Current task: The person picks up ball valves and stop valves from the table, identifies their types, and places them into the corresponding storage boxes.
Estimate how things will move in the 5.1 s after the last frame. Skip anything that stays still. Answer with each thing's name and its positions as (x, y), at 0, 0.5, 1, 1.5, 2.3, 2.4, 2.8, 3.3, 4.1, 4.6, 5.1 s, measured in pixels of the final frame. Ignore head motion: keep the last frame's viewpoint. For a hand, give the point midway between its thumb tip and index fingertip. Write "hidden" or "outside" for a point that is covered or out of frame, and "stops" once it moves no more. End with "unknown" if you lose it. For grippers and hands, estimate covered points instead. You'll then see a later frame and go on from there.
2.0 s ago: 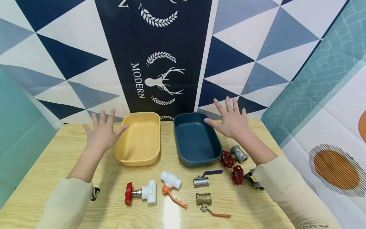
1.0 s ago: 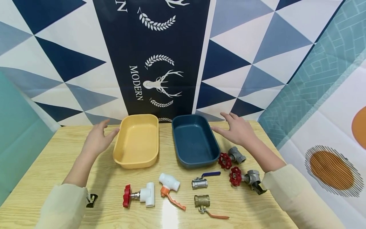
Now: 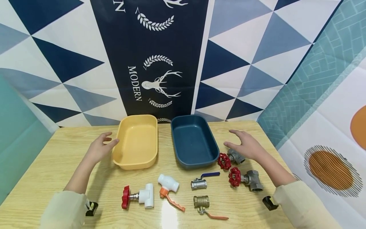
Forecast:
left hand: (120, 136) (122, 138) (123, 141) stops
right hand: (233, 136) (238, 144) (237, 151) (236, 154) (234, 155) (234, 155) (233, 157) (234, 157) (237, 156) (239, 154) (241, 153)

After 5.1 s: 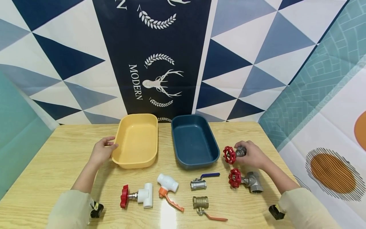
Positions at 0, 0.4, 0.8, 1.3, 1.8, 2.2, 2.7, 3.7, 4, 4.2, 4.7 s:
small steel stop valve with red handwheel: (236, 153) (236, 151) (234, 149) (231, 146) (228, 144) (225, 143) (222, 142) (217, 139) (214, 137) (212, 136) (208, 135)
right hand: (242, 154) (243, 151) (241, 150) (238, 146) (235, 144) (232, 143) (230, 142) (224, 139) (222, 137) (220, 137) (216, 135)

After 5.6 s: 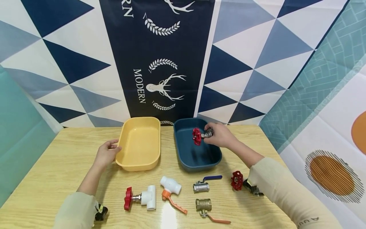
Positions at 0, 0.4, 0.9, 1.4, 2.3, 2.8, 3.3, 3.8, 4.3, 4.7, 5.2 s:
small steel stop valve with red handwheel: (203, 135) (200, 134) (197, 134) (192, 133) (187, 132) (184, 131) (180, 131) (178, 130) (176, 129) stops
right hand: (211, 135) (208, 134) (205, 134) (200, 133) (194, 132) (192, 131) (189, 131) (186, 130) (185, 130) stops

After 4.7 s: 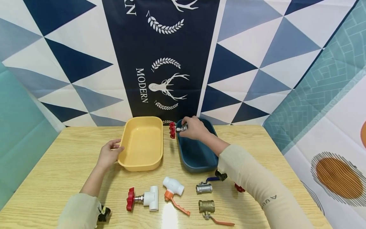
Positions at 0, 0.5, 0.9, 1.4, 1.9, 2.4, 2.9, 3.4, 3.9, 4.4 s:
small steel stop valve with red handwheel: (179, 129) (177, 129) (176, 128) (172, 129) (168, 129) (165, 128) (162, 129) (158, 128) (154, 128) (153, 128)
right hand: (187, 130) (185, 129) (184, 129) (181, 129) (177, 129) (174, 129) (171, 128) (167, 129) (164, 128) (163, 128)

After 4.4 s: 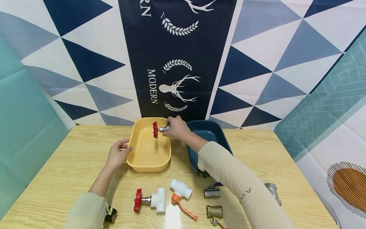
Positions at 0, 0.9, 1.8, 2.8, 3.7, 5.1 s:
small steel stop valve with red handwheel: (162, 129) (157, 129) (153, 130) (150, 132) stops
right hand: (172, 130) (167, 130) (162, 131) (160, 133) stops

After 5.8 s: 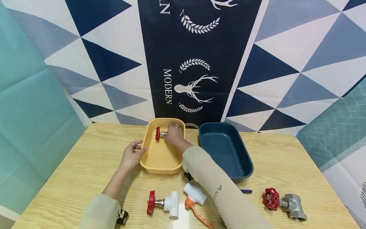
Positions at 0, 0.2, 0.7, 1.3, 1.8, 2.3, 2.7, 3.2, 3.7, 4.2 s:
right hand: (172, 133) (172, 132) (173, 132) (174, 128) (172, 125) (176, 126) (182, 127) (192, 128) (203, 131) (218, 134)

